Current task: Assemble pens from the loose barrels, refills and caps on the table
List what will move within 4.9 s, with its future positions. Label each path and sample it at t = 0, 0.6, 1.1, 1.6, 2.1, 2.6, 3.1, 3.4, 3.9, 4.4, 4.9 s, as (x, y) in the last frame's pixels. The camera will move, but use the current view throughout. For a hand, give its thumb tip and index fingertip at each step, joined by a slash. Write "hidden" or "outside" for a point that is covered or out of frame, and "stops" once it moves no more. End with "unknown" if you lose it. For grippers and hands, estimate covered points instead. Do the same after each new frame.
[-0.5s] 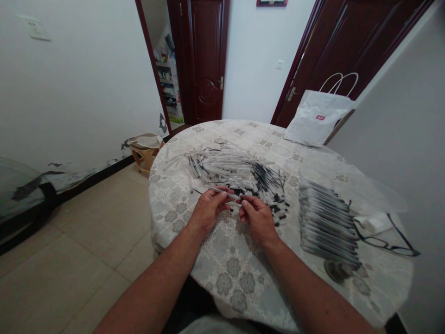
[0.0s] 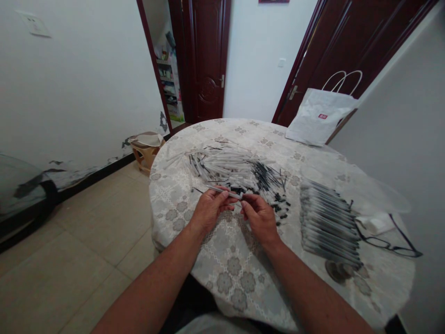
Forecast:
translucent pen with black refill: (229, 193) (228, 194) (229, 194) (229, 197) (228, 196) (229, 194) (233, 197) (234, 196) (255, 188) (264, 189) (260, 186)
left hand: (229, 192)/(227, 190) (229, 191)/(227, 193) (231, 193)/(228, 194) (232, 195)/(230, 195) (231, 194)/(228, 194) (232, 195)/(228, 194) (229, 192)/(229, 194) (227, 191)/(230, 193) (224, 199)/(229, 195) (240, 206)/(240, 206) (227, 186)/(227, 178)
right hand: (243, 202)/(243, 198) (244, 203)/(243, 199) (248, 201)/(246, 203) (246, 203)/(245, 208) (245, 204)/(244, 211) (246, 204)/(244, 209) (246, 203)/(243, 211) (247, 204)/(242, 205) (268, 192)/(263, 186) (278, 190)/(272, 186) (273, 190)/(273, 189)

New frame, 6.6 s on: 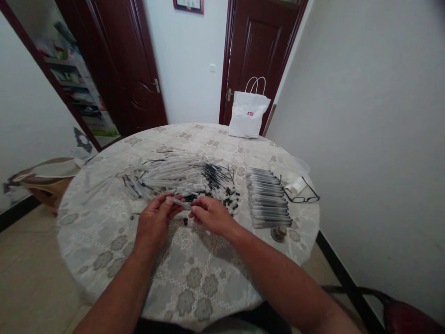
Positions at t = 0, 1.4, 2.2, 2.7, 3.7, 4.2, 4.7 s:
translucent pen barrel: hidden hidden (182, 213) (177, 203) (168, 204) (152, 204) (153, 204)
thin black pen refill: hidden hidden hidden hidden (217, 182) (191, 197) (191, 199)
left hand: (174, 199)/(173, 195) (161, 200)/(165, 203) (142, 202)/(150, 204) (146, 202)/(153, 203) (170, 200)/(169, 203) (151, 198)/(154, 202) (154, 198)/(157, 202)
right hand: (192, 210)/(190, 211) (214, 203)/(213, 201) (198, 213)/(199, 210) (199, 206)/(199, 205) (224, 190)/(226, 191) (207, 197)/(205, 200) (205, 202)/(205, 205)

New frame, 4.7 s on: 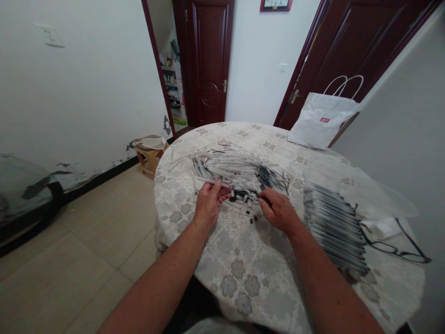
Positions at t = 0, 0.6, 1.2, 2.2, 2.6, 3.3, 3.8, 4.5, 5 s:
translucent pen barrel: (218, 186) (233, 197) (223, 188) (230, 190) stops
thin black pen refill: (247, 192) (237, 200) hidden hidden hidden hidden hidden hidden hidden
small black pen end plug: hidden hidden (247, 208) (245, 194) (245, 193) (246, 195) (246, 194) (247, 195) (248, 197)
left hand: (221, 181)/(220, 185) (239, 198)/(238, 199) (226, 185)/(225, 187) (235, 191)/(233, 190) (235, 191)/(233, 190) (237, 193)/(235, 191) stops
right hand: (260, 200)/(258, 203) (247, 206)/(251, 208) (248, 212)/(248, 214) (246, 198)/(247, 196) (247, 197)/(248, 196) (246, 199)/(247, 197) (247, 200)/(246, 198) (249, 200)/(249, 198) (250, 200)/(248, 201)

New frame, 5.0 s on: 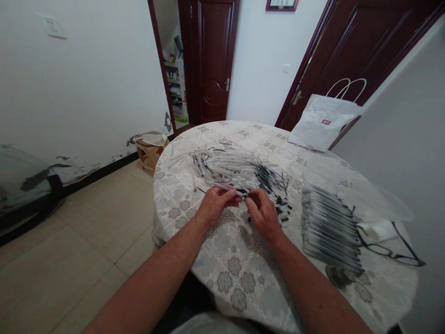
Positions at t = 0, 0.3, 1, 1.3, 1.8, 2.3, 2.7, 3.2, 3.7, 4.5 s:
translucent pen barrel: (231, 190) (231, 190) (230, 190) (230, 192) (231, 191) (235, 192) (267, 177) (260, 176) (246, 183) (242, 183)
left hand: (237, 192)/(235, 191) (238, 193)/(235, 191) (238, 194)/(236, 192) (240, 195)/(237, 195) (240, 193)/(237, 194) (241, 194)/(239, 197) (235, 193)/(235, 191) (245, 199)/(247, 195) (223, 169)/(222, 169) (228, 172)/(227, 170)
right hand: (249, 199)/(247, 199) (250, 197)/(247, 206) (247, 199)/(245, 205) (248, 199)/(247, 209) (248, 198)/(246, 209) (246, 201)/(242, 200) (273, 186)/(271, 182) (268, 188)/(265, 184) (257, 196)/(254, 190) (253, 197)/(249, 192)

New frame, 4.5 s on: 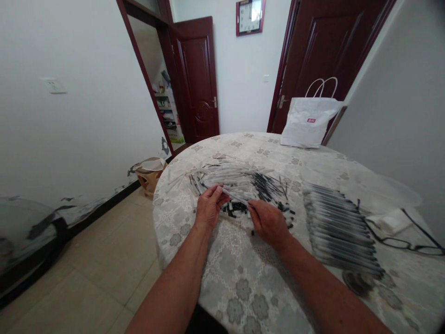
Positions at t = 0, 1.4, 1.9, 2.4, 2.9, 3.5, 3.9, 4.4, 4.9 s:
translucent pen barrel: (238, 197) (336, 205) (330, 209) hidden hidden hidden hidden hidden hidden
translucent pen barrel: hidden (228, 217) (228, 217) (226, 218) (234, 199) (227, 199) (225, 196) (221, 191) (215, 190)
thin black pen refill: hidden hidden hidden hidden hidden hidden hidden (262, 196) (243, 198)
left hand: (222, 188)/(222, 186) (222, 188)/(222, 189) (215, 187)/(216, 189) (210, 187)/(214, 189) (221, 187)/(223, 191) (233, 191)/(234, 196) (228, 189)/(230, 194) (224, 188)/(223, 191) (219, 186)/(219, 190)
right hand: (251, 209)/(246, 205) (354, 217)/(348, 216) (339, 214)/(331, 212) (240, 221)/(243, 221) (251, 204)/(252, 205) (270, 201)/(276, 203) (271, 204)/(274, 207) (269, 204)/(273, 206) (255, 207)/(257, 209)

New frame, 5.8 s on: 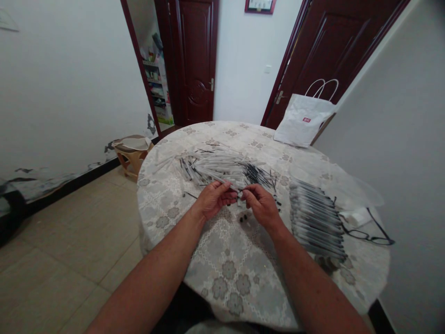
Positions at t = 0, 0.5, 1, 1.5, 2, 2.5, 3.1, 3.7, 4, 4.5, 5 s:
translucent pen barrel: (225, 186) (214, 180) (215, 180) (225, 185) (226, 186) stops
small black pen end plug: (245, 217) (245, 217) (243, 214) (240, 189) (240, 190) (240, 189) (243, 190) (243, 190) (243, 192) stops
left hand: (230, 183)/(230, 186) (218, 174)/(217, 180) (220, 175)/(219, 180) (229, 183)/(229, 182) (234, 187)/(233, 186) (235, 187)/(234, 186) (238, 190)/(237, 188) stops
right hand: (245, 192)/(243, 193) (246, 204)/(244, 201) (247, 216)/(245, 217) (242, 191)/(242, 190) (242, 191)/(243, 191) (242, 192)/(243, 190) (248, 188)/(243, 198) (245, 193)/(243, 194) (247, 191)/(243, 202) stops

